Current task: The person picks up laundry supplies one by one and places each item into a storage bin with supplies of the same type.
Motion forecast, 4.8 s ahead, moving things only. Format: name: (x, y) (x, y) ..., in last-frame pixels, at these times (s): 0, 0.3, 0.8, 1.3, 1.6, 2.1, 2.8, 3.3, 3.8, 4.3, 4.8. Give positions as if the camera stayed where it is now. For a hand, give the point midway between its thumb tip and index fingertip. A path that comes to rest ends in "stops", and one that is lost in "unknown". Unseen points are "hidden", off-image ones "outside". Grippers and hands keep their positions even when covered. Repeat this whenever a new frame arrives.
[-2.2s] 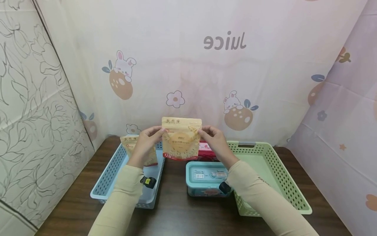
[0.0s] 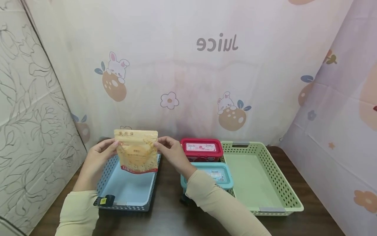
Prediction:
yellow laundry supply pouch: (137, 151) (134, 153) (132, 154) (129, 157) (129, 158) (127, 161) stops
left hand: (122, 141) (118, 142) (116, 144) (115, 147) (115, 149) (114, 153) stops
right hand: (159, 144) (156, 145) (153, 147) (149, 151) (149, 152) (147, 155) (147, 158) stops

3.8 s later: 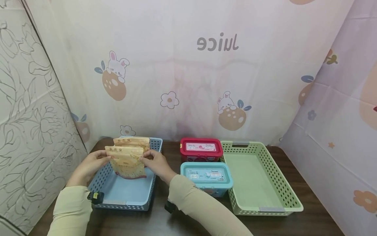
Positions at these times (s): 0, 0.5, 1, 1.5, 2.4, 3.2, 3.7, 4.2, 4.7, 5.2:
left hand: (114, 155) (114, 155) (113, 154) (113, 153) (109, 146) (117, 146) (130, 149) (145, 153) (159, 157) (170, 158)
right hand: (146, 159) (146, 159) (146, 158) (146, 157) (149, 150) (156, 152) (165, 155) (183, 160) (201, 161) (217, 163)

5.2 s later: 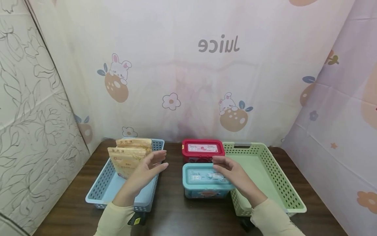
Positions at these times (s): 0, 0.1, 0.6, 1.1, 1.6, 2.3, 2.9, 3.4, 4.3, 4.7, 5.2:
teal laundry pod box: (209, 180) (209, 180) (209, 180) (209, 180) (209, 180) (209, 180) (209, 180) (209, 180) (204, 180) (200, 180) (200, 180)
left hand: (172, 159) (174, 159) (185, 163) (191, 166) (192, 168) (192, 169) (193, 171) (192, 171) (188, 172) (184, 172) (183, 172)
right hand: (219, 164) (220, 163) (226, 164) (232, 167) (236, 168) (235, 170) (235, 172) (234, 172) (230, 173) (226, 172) (226, 173)

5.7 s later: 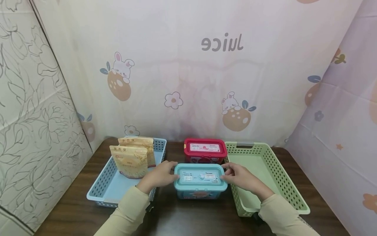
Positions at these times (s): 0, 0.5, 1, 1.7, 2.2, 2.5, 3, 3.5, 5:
teal laundry pod box: (200, 180) (200, 180) (201, 180) (200, 180) (199, 181) (199, 180) (199, 180) (198, 180) (202, 165)
left hand: (184, 171) (184, 171) (185, 174) (184, 175) (184, 175) (184, 175) (183, 175) (182, 174) (181, 156)
right hand: (227, 173) (226, 173) (227, 172) (227, 173) (227, 174) (226, 173) (225, 173) (226, 173) (233, 159)

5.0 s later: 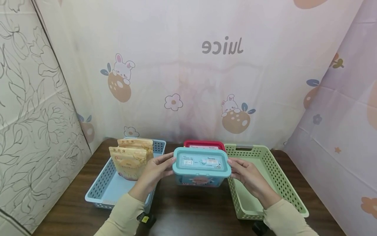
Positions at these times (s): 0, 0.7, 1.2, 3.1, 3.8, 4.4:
teal laundry pod box: (201, 167) (209, 165) (221, 161) (256, 156) (259, 153) (256, 156)
left hand: (181, 157) (187, 155) (199, 152) (237, 146) stops
right hand: (233, 161) (239, 160) (251, 157) (287, 155) (288, 151) (285, 153)

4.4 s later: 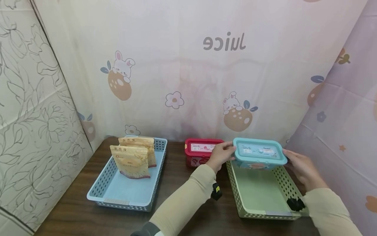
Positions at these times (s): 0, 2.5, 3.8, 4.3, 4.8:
left hand: (241, 145) (244, 157) (244, 152) (242, 146) (227, 140)

